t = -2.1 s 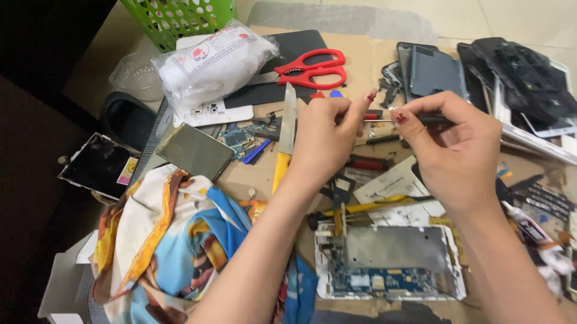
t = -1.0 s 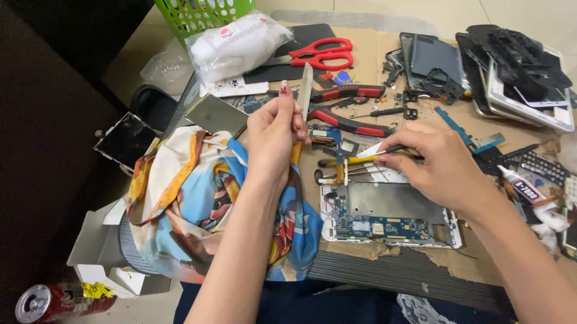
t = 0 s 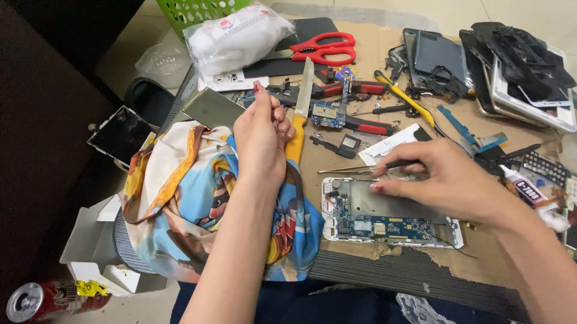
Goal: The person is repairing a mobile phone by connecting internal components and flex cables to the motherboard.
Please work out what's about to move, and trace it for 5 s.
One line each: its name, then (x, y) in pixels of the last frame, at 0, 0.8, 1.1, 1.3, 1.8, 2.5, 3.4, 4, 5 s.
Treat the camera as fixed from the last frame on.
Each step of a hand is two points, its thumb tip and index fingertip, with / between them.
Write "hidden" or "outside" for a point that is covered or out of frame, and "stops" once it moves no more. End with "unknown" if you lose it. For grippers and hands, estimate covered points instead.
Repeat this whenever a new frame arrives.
black precision screwdriver: (397, 164) (381, 158) (396, 96) (399, 75) hidden hidden hidden hidden (468, 168)
opened white phone with blue motherboard: (391, 212) (390, 207) (390, 146) (386, 131) (386, 128) (380, 130) (378, 130) (381, 131) (386, 132)
left hand: (257, 86)/(275, 106) (257, 85)/(276, 106) (258, 84)/(278, 106) (263, 82)/(285, 110) (313, 97)/(326, 123) (296, 91)/(309, 119) (305, 92)/(316, 121) (308, 95)/(317, 122) (401, 158)/(385, 132)
right hand: (379, 191)/(377, 186) (374, 172)/(369, 173) (383, 109)/(391, 104) (382, 88)/(389, 81) (417, 142)/(408, 137) (381, 158)/(384, 134) (378, 162)/(380, 133) (402, 140)/(408, 116) (450, 156)/(453, 146)

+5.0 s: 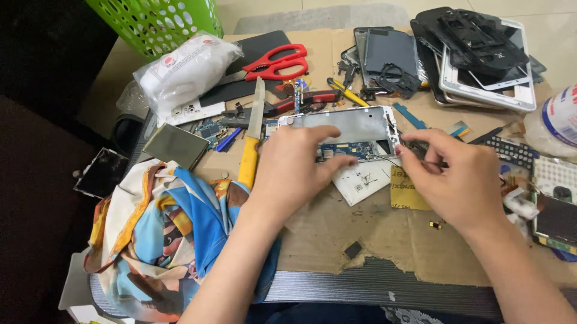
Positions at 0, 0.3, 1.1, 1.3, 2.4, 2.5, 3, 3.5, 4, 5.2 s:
black precision screwdriver: (424, 160) (424, 160) (418, 160) (420, 159) (428, 153) (431, 159) (385, 181) (376, 185) (402, 169) (375, 179)
left hand: (352, 161)/(334, 137) (365, 161)/(343, 131) (364, 152)/(350, 140) (363, 150)/(353, 141) (315, 120)/(348, 126) (315, 132)/(345, 124) (299, 128)/(347, 106) (302, 130)/(343, 112) (295, 120)/(342, 96) (298, 107)/(354, 85)
right hand: (405, 150)/(407, 140) (414, 154)/(393, 130) (406, 156)/(394, 134) (406, 157)/(394, 133) (399, 156)/(390, 137) (389, 155)/(381, 137) (340, 184)/(334, 168) (339, 185)/(331, 177) (360, 169)/(358, 145) (350, 169)/(349, 164)

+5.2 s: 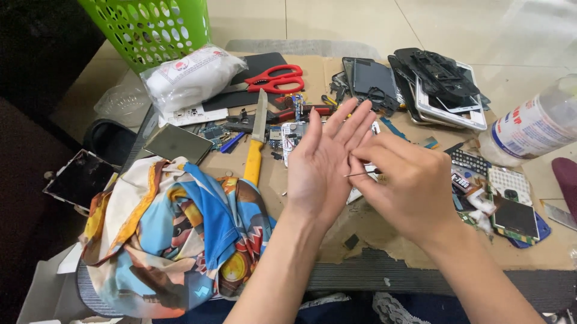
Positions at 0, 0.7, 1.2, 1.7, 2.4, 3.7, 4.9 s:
black precision screwdriver: (377, 173) (391, 176) (389, 173) (411, 157) (368, 169) (391, 171) (371, 181)
left hand: (311, 112)/(356, 99) (326, 130)/(355, 110) (334, 127)/(364, 111) (330, 127)/(355, 111) (316, 121)/(331, 103) (363, 146)/(365, 134) (333, 149)/(334, 139)
right hand: (355, 165)/(355, 159) (357, 176)/(358, 167) (365, 169)/(361, 167) (385, 153)/(386, 144) (340, 161)/(337, 150) (375, 148)/(367, 151) (366, 159)/(345, 164)

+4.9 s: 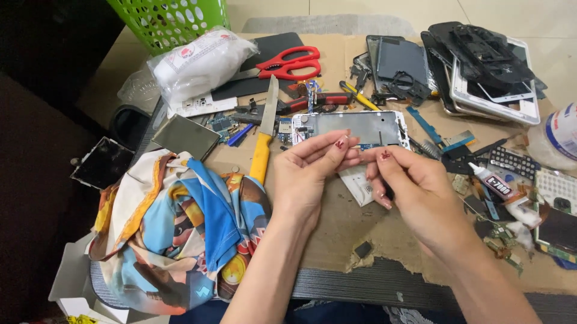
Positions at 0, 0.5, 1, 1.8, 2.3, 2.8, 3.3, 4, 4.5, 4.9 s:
black precision screwdriver: (386, 183) (381, 157) (434, 172) (416, 171) (411, 171) (394, 170) (397, 169) (406, 169) (428, 178) (427, 186)
left hand: (343, 146)/(346, 134) (329, 137)/(332, 131) (340, 135)/(354, 146) (349, 135)/(364, 151) (348, 134)/(357, 151) (342, 138)/(356, 139) (346, 134)/(366, 141) (342, 136)/(358, 140) (315, 129)/(323, 127) (337, 212)/(336, 203)
right hand: (381, 158)/(357, 162) (381, 156)/(360, 155) (404, 167)/(396, 152) (390, 166)/(384, 160) (386, 171)/(379, 160) (381, 168)/(380, 157) (384, 164)/(380, 157) (384, 166)/(383, 156) (404, 170)/(402, 162) (404, 179)/(403, 169)

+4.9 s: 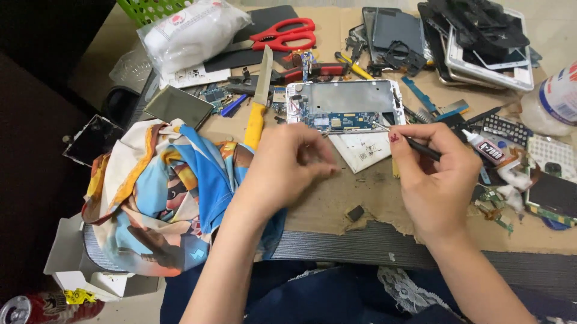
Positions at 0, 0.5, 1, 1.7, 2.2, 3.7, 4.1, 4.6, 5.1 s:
black precision screwdriver: (417, 147) (418, 151) (420, 151) (420, 153) (420, 153) (422, 129) (434, 127) (431, 149) (438, 141)
left hand: (329, 176)/(328, 166) (332, 177)/(322, 178) (331, 168)/(321, 162) (327, 173)/(321, 163) (328, 139)/(324, 139) (380, 125)/(364, 105) (354, 120)/(346, 101) (369, 157)/(368, 152) (379, 159)/(379, 145)
right hand: (395, 141)/(395, 131) (395, 144)/(393, 136) (396, 146)/(395, 137) (397, 146)/(394, 138) (392, 143)/(390, 139) (393, 128)/(387, 121) (409, 119)/(407, 108) (407, 147)/(403, 150) (404, 166)/(422, 156)

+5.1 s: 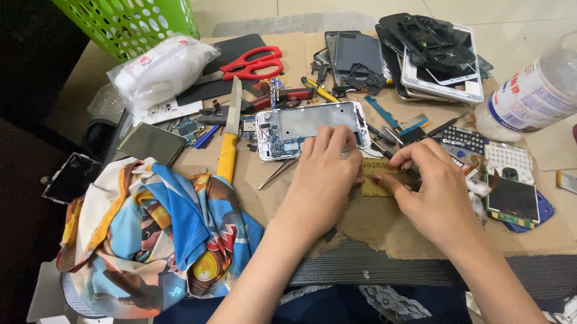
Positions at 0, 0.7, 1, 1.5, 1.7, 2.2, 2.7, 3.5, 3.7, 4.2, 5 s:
black precision screwdriver: (408, 155) (408, 166) (407, 161) (405, 152) (406, 151) (406, 155) (405, 151) (371, 167) (380, 168) (365, 174) (351, 177)
yellow handwritten note: (380, 177) (378, 179) (381, 179) (396, 180) (397, 181) (395, 180) (396, 178) (380, 188) stops
white printed card: (344, 170) (349, 169) (353, 164) (354, 163) (354, 163) (361, 162) (355, 162) (332, 168) stops
left hand: (353, 177)/(352, 163) (337, 156)/(341, 152) (347, 174)/(347, 160) (329, 186)/(337, 168) (326, 181)/(332, 165) (351, 178)/(346, 173) (327, 164)/(332, 155) (326, 156)/(321, 147) (316, 157)/(317, 146) (314, 171)/(298, 140) (322, 191)/(302, 169)
right hand: (379, 180)/(394, 169) (378, 178)/(386, 170) (364, 189)/(380, 175) (385, 183)/(391, 171) (388, 178)/(391, 172) (389, 179)/(391, 171) (391, 177)/(391, 170) (345, 165)/(343, 160) (352, 159)/(350, 162) (338, 176)/(328, 155) (342, 202)/(328, 189)

